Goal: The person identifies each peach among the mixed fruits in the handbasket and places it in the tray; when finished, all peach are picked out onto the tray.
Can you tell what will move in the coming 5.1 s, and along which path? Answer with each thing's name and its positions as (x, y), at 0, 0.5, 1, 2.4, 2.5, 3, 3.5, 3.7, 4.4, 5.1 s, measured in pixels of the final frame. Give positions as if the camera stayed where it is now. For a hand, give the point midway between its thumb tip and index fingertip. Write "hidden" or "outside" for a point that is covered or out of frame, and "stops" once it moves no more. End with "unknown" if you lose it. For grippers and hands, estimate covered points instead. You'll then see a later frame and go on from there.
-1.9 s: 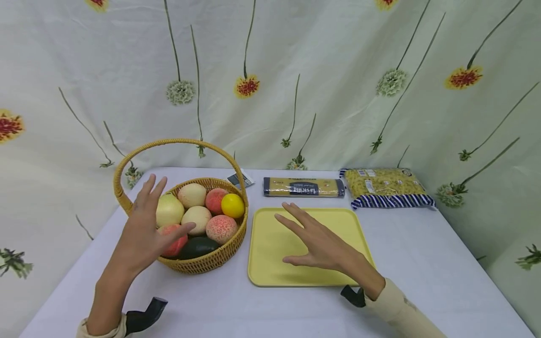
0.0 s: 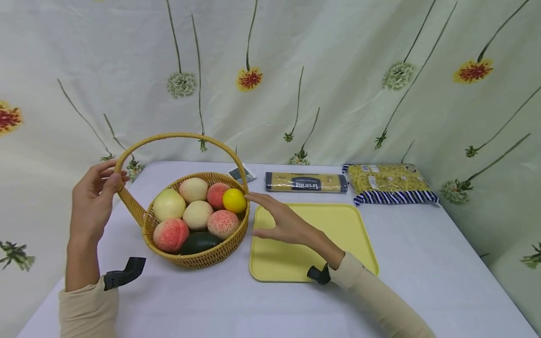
right hand: (238, 214) (220, 216) (209, 218) (210, 222) (210, 222) (207, 224) (208, 226) (207, 225) (206, 221) (202, 212)

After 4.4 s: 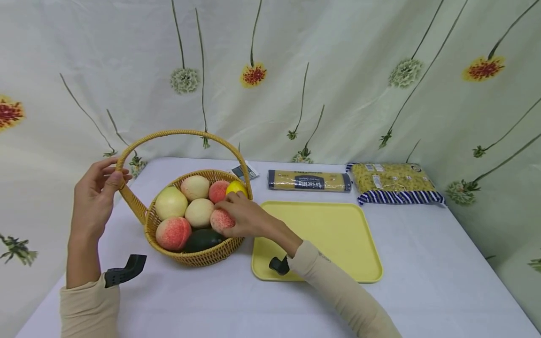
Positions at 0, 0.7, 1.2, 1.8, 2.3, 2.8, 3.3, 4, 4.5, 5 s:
pink speckled peach: (224, 221) (220, 215) (221, 212) (223, 209) (227, 208) (231, 207) (238, 210) (256, 208) (270, 209) (276, 209)
right hand: (209, 219) (204, 210) (206, 207) (207, 203) (211, 202) (217, 200) (227, 206) (244, 202) (258, 204) (265, 203)

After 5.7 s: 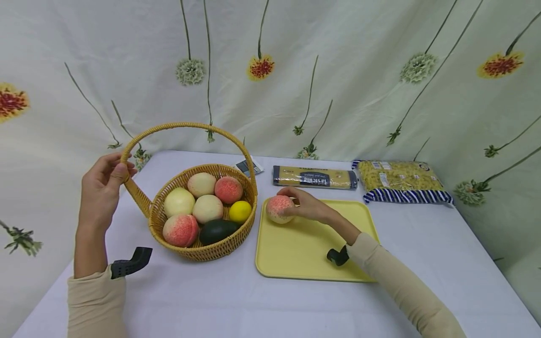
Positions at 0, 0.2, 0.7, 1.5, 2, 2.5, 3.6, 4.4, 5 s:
right hand: (268, 203) (267, 204) (264, 205) (265, 206) (260, 198) (246, 203) (212, 207) (204, 201) (199, 194)

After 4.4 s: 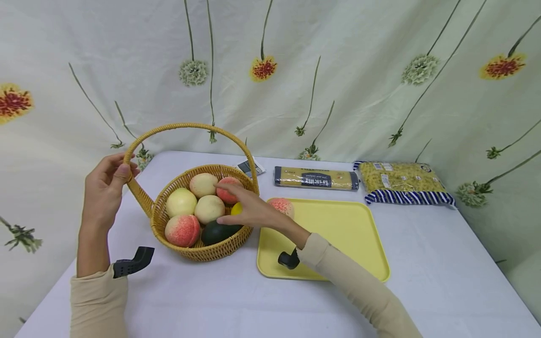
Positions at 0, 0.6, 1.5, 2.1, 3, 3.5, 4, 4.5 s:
right hand: (206, 201) (201, 195) (190, 199) (192, 205) (198, 208) stops

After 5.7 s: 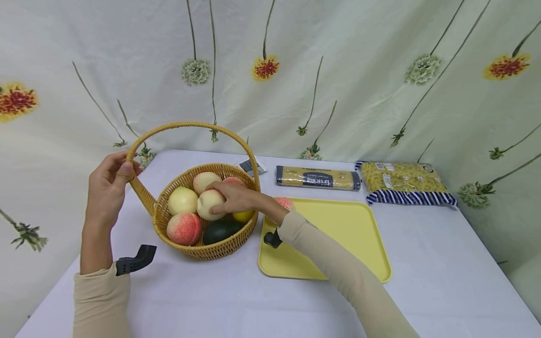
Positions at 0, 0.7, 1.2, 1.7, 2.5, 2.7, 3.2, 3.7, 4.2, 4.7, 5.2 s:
cream peach with pink blush: (211, 205) (215, 197) (217, 199) (220, 199) (227, 200) (230, 203) (243, 207) (254, 212) (266, 210) (277, 213) (288, 211)
right hand: (198, 201) (200, 190) (204, 194) (206, 193) (213, 197) (216, 199) (230, 204) (241, 209) (254, 207) (264, 208) (275, 207)

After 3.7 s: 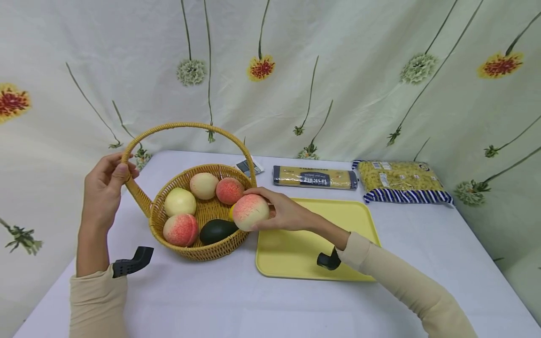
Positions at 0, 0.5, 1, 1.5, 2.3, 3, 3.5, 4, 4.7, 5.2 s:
cream peach with pink blush: (251, 212) (263, 211) (274, 213) (285, 211) (305, 207) (311, 205) (314, 207) (315, 211) stops
right hand: (237, 209) (250, 207) (261, 209) (272, 207) (293, 205) (298, 202) (301, 203) (302, 208) stops

